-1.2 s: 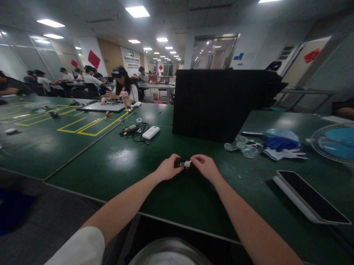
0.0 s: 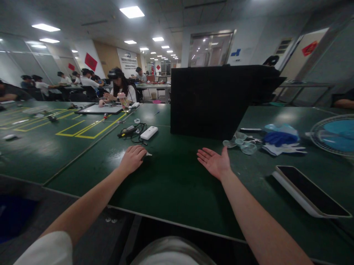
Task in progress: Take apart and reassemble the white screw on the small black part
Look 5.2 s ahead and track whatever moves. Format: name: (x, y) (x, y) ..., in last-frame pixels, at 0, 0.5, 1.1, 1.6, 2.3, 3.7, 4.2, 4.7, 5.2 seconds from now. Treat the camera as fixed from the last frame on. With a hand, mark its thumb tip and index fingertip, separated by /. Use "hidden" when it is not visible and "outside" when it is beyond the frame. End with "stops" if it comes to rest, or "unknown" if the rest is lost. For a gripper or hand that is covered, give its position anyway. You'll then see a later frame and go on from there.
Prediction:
small black plastic part: (143, 156) (146, 148) (203, 158) (175, 159) (176, 164) (175, 164) (175, 165) (175, 163) (163, 157)
white plastic screw: (149, 155) (194, 155) (194, 155) (194, 155) (194, 155) (180, 164) (182, 165) (181, 164) (168, 157)
small white round gear: (164, 165) (148, 166) (169, 169) (187, 171) hidden (178, 164) (179, 166) (179, 163) hidden
left hand: (141, 160)/(147, 153) (148, 148)/(143, 143) (205, 161)/(201, 154) (173, 163)/(172, 153) (181, 171)/(180, 161) (177, 168)/(176, 158) (178, 170)/(177, 160) (178, 169)/(175, 159) (164, 162)/(165, 153)
right hand: (225, 148)/(202, 147) (226, 148)/(202, 149) (236, 146)/(215, 148) (186, 174)/(184, 171) (180, 167)/(175, 168) (184, 166)/(184, 164) (183, 166)/(182, 165) (209, 144)/(197, 144) (217, 145)/(199, 147)

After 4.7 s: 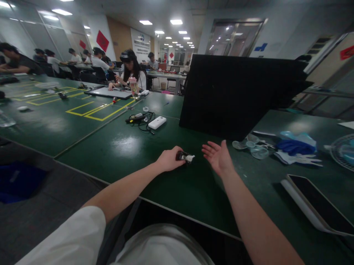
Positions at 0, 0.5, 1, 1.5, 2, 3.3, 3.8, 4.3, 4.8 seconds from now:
small black plastic part: (182, 156) (170, 149) (152, 145) (165, 138) (209, 157) (184, 157) (185, 157) stops
white plastic screw: (190, 158) (176, 149) (156, 146) hidden hidden (211, 167) (217, 166) (202, 153) (202, 161)
left hand: (184, 162)/(182, 153) (170, 153)/(172, 145) (149, 143)/(154, 139) (167, 139)/(162, 133) (213, 161)/(209, 153) (183, 161)/(183, 152) (183, 161)/(182, 152) (185, 162)/(184, 153) (186, 163)/(185, 154)
right hand: (221, 142)/(206, 141) (228, 145)/(208, 144) (226, 144)/(209, 145) (228, 144)/(210, 145) (242, 147)/(222, 146) (201, 155)/(201, 152) (216, 169)/(214, 161) (201, 154)/(201, 155) (201, 161)/(200, 161)

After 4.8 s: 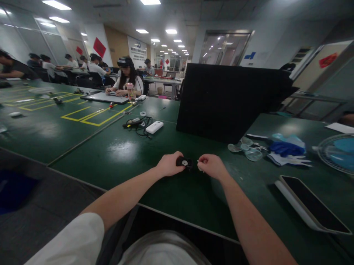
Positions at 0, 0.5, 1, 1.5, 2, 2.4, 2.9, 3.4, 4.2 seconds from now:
small black plastic part: (185, 163) (183, 162) (183, 163) (182, 162) (182, 161) (148, 147) (133, 141) (168, 143) (173, 147)
white plastic screw: (200, 165) (191, 161) (189, 162) (189, 162) (188, 160) (155, 146) (146, 145) stops
small white round gear: (185, 163) (185, 163) (185, 163) (185, 163) (183, 162) (165, 156) (145, 150) (162, 156) (191, 165)
left hand: (184, 167)/(183, 158) (183, 168)/(183, 158) (184, 168)/(183, 158) (184, 168)/(183, 158) (183, 166)/(182, 158) (149, 150)/(149, 142) (134, 144)/(135, 137) (170, 144)/(165, 140) (175, 149)/(172, 142)
right hand: (199, 165)/(198, 164) (193, 160)/(193, 161) (232, 148)/(210, 149) (233, 150)/(210, 149) (229, 148)/(208, 148) (230, 149)/(208, 148) (231, 149)/(209, 149) (236, 151)/(213, 149) (192, 163)/(193, 162)

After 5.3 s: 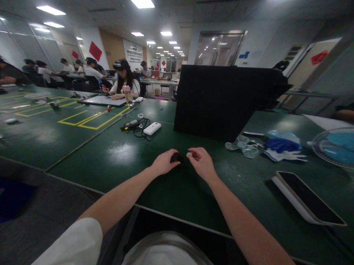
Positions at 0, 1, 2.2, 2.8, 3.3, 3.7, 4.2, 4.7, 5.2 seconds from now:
small black plastic part: (178, 158) (181, 159) (178, 159) (177, 158) (178, 159) (179, 159) (142, 150) (126, 144) (174, 147)
white plastic screw: (144, 147) (144, 147) (185, 160) (184, 160) (185, 159) (185, 159) (148, 149) (142, 150) (142, 150)
small white round gear: (189, 155) (181, 159) (180, 159) (179, 159) (180, 160) (180, 160) (161, 158) (143, 156) (143, 156)
left hand: (179, 162)/(178, 153) (180, 164)/(180, 154) (178, 162)/(178, 153) (179, 164)/(178, 154) (179, 165)/(178, 155) (180, 165)/(179, 155) (143, 153)/(147, 145) (130, 145)/(125, 138) (177, 150)/(172, 144)
right hand: (190, 155)/(188, 151) (201, 152)/(199, 150) (189, 159)/(187, 159) (184, 161)/(184, 158) (223, 147)/(204, 147) (221, 146)/(203, 147) (218, 146)/(203, 146) (218, 145)/(202, 146) (234, 147)/(212, 144)

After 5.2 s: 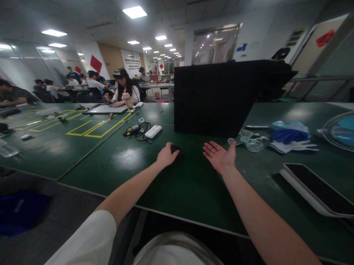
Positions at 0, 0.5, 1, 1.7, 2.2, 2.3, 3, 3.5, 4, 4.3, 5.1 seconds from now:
small black plastic part: (175, 149) (192, 150) (172, 150) (178, 162) stops
white plastic screw: (145, 154) (145, 154) hidden hidden (202, 161) (202, 160) (188, 159) (186, 161) stops
small white round gear: (146, 160) (146, 160) (189, 166) (185, 163) (181, 161) stops
left hand: (179, 151)/(173, 145) (195, 151)/(191, 145) (174, 153)/(171, 146) (181, 166)/(181, 156) stops
right hand: (234, 143)/(213, 142) (229, 140)/(211, 144) (186, 167)/(185, 163) (183, 163)/(180, 162) (202, 162)/(204, 157) (203, 163)/(205, 157) (191, 158)/(190, 156) (196, 149)/(196, 153) (204, 148)/(202, 155) stops

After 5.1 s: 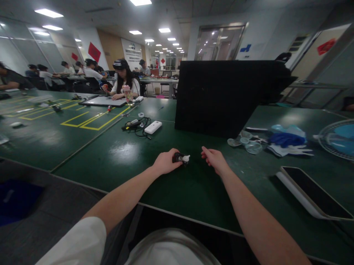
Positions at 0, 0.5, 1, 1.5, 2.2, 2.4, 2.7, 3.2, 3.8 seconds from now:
small black plastic part: (179, 158) (150, 147) (129, 145) (165, 143) (178, 143) (171, 146) (177, 154) (178, 160) (178, 157)
white plastic screw: (186, 158) (156, 147) (196, 158) stops
small white round gear: (181, 158) (159, 155) (141, 152) (141, 152) (141, 152) (187, 169) (189, 166) (184, 161) (178, 156)
left hand: (181, 163)/(179, 154) (150, 151)/(150, 142) (128, 148)/(131, 139) (168, 144)/(163, 139) (179, 144)/(176, 140) (173, 150)/(170, 142) (175, 158)/(175, 149) (181, 165)/(181, 155) (179, 160)/(178, 152)
right hand: (203, 148)/(202, 154) (202, 148)/(202, 154) (203, 149)/(202, 154) (215, 142)/(206, 151) (196, 152)/(197, 154) (184, 172)/(186, 167) (189, 166)/(188, 165) (185, 163)/(180, 162) (206, 160)/(203, 154)

